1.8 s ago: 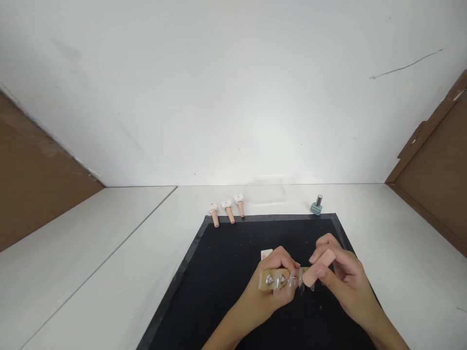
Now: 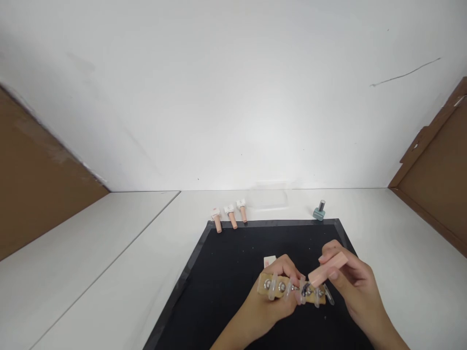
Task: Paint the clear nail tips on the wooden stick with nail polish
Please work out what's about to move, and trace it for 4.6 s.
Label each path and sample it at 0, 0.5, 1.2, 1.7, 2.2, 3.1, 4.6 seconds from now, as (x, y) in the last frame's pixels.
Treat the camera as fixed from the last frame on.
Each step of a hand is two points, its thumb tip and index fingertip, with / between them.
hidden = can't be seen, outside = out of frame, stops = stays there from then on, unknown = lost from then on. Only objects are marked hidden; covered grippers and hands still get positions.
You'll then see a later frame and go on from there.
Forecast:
wooden stick with clear nail tips: (293, 289) (294, 290) (295, 294) (295, 293) (295, 291) (297, 295) (299, 296)
pink nail polish brush cap: (328, 269) (332, 261) (331, 271) (333, 265) (332, 271) (326, 272) (336, 271)
left hand: (309, 290)/(296, 292) (310, 295)/(295, 295) (311, 298)/(297, 299) (311, 299)/(295, 297) (308, 296)/(295, 296) (311, 300)/(297, 299) (315, 300)/(303, 298)
right hand: (329, 265)/(321, 266) (332, 262)/(324, 265) (332, 265)/(323, 269) (333, 261)/(324, 266) (331, 264)/(324, 271) (326, 262)/(322, 272) (333, 262)/(329, 277)

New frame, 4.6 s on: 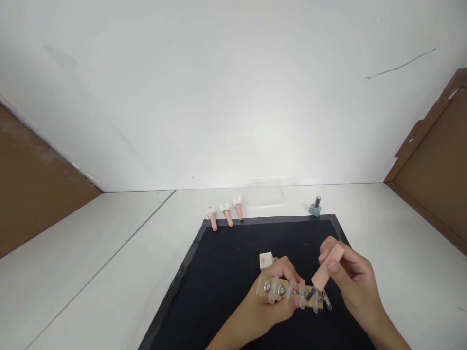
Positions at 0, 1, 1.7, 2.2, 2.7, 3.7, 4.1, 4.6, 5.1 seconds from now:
wooden stick with clear nail tips: (291, 293) (294, 304) (297, 304) (295, 297) (282, 269) (302, 322) stops
pink nail polish brush cap: (328, 266) (318, 277) (330, 274) (338, 241) (318, 242) (329, 297) (333, 284) (316, 268) (321, 272)
white square nail polish bottle: (266, 260) (266, 260) (266, 260) (266, 260) (266, 264) (266, 273) (265, 268) (267, 273) (271, 284)
left hand: (307, 297)/(295, 295) (302, 305)/(293, 303) (308, 311)/(297, 306) (309, 303)/(300, 299) (291, 275)/(286, 263) (267, 285)/(271, 266) (268, 274)/(269, 263) (277, 283)/(269, 267) (281, 295)/(275, 277)
right hand: (325, 257)/(321, 273) (321, 272)/(311, 280) (329, 263)/(322, 275) (335, 237)/(328, 240) (308, 274)/(311, 248) (319, 325)/(322, 314) (334, 314)/(322, 294) (319, 258)/(308, 269) (324, 268)/(315, 266)

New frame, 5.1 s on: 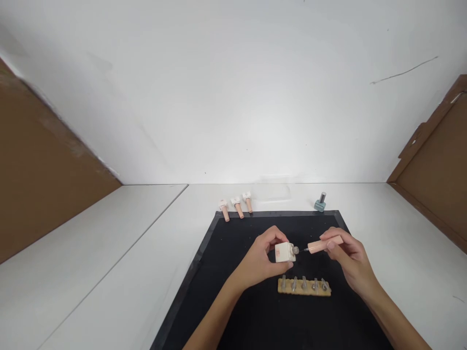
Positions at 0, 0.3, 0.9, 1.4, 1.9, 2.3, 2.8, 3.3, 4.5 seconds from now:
pink nail polish brush cap: (325, 244) (320, 247) (321, 247) (331, 247) (314, 254) (313, 255) (307, 256) (307, 254) (312, 253)
right hand: (328, 240)/(320, 241) (323, 243)/(316, 245) (323, 244)/(315, 246) (336, 246)/(325, 247) (316, 256)/(304, 252) (316, 253)/(304, 255) (314, 257)/(296, 254) (311, 255)/(297, 249) (316, 251)/(308, 258)

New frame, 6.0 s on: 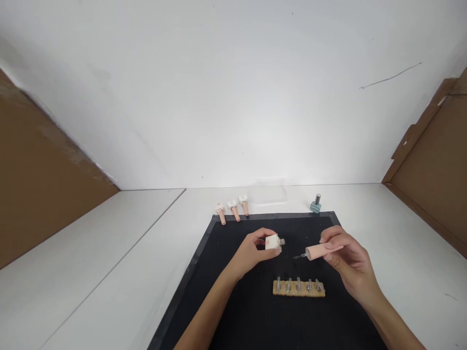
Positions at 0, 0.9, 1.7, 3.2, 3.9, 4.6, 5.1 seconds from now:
pink nail polish brush cap: (324, 250) (313, 256) (315, 254) (307, 259) (298, 257) (299, 262) (322, 242)
white square nail polish bottle: (273, 244) (270, 246) (274, 251) (272, 258) (273, 257) (276, 263) (266, 244)
left hand: (280, 252)/(278, 240) (278, 257)/(277, 243) (280, 263)/(276, 245) (278, 275)/(283, 252) (283, 265)/(283, 255) (288, 272)/(284, 262) (273, 252)/(272, 239)
right hand: (328, 250)/(325, 253) (321, 256)/(318, 271) (323, 255)/(318, 272) (320, 257)/(309, 278) (304, 258)/(289, 265) (301, 254)/(298, 270) (329, 241)/(321, 244)

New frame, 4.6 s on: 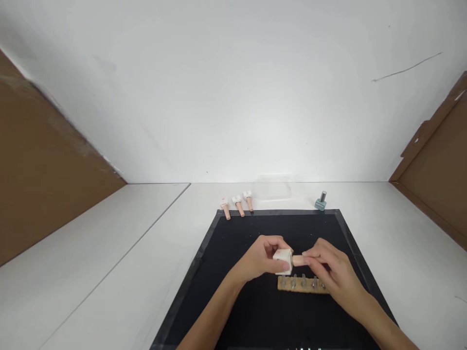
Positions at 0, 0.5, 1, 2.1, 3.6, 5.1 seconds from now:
wooden stick with clear nail tips: (304, 285) (304, 285) (304, 285) (303, 272) (288, 268) (292, 276)
pink nail polish brush cap: (306, 261) (331, 242) (337, 253) (343, 225) (343, 263) (342, 256)
white square nail polish bottle: (283, 261) (271, 241) (274, 248) (276, 244) stops
left hand: (295, 271)/(291, 260) (279, 249)/(278, 236) (267, 259)/(280, 242) (292, 278)/(298, 251) (314, 270)/(302, 270) (315, 291)/(307, 284)
right hand: (309, 253)/(305, 269) (338, 241)/(330, 244) (346, 255)/(341, 261) (349, 223)/(344, 229) (346, 254)/(340, 258) (343, 245)/(340, 253)

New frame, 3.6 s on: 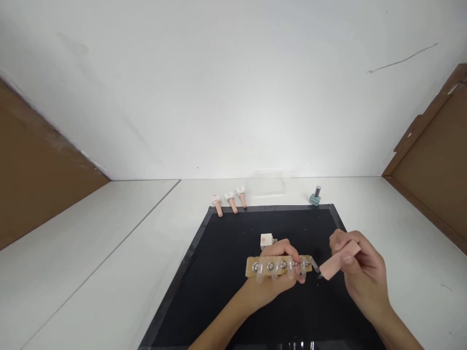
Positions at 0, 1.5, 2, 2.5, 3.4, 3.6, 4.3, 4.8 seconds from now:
wooden stick with clear nail tips: (281, 266) (287, 275) (288, 272) (289, 274) (289, 276) stops
pink nail polish brush cap: (340, 260) (338, 252) (330, 265) (331, 262) (333, 264) (338, 263) (336, 257) (330, 262)
left hand: (309, 268)/(296, 267) (310, 289)/(302, 281) (316, 298)/(300, 284) (317, 296)/(303, 285) (312, 304)/(302, 288) (308, 295)/(300, 288) stops
right hand: (343, 250)/(337, 254) (339, 240)/(337, 248) (339, 253)/(326, 264) (337, 255)/(328, 265) (335, 256)/(329, 269) (342, 254)/(332, 267) (337, 249)/(332, 262) (329, 253)/(331, 274)

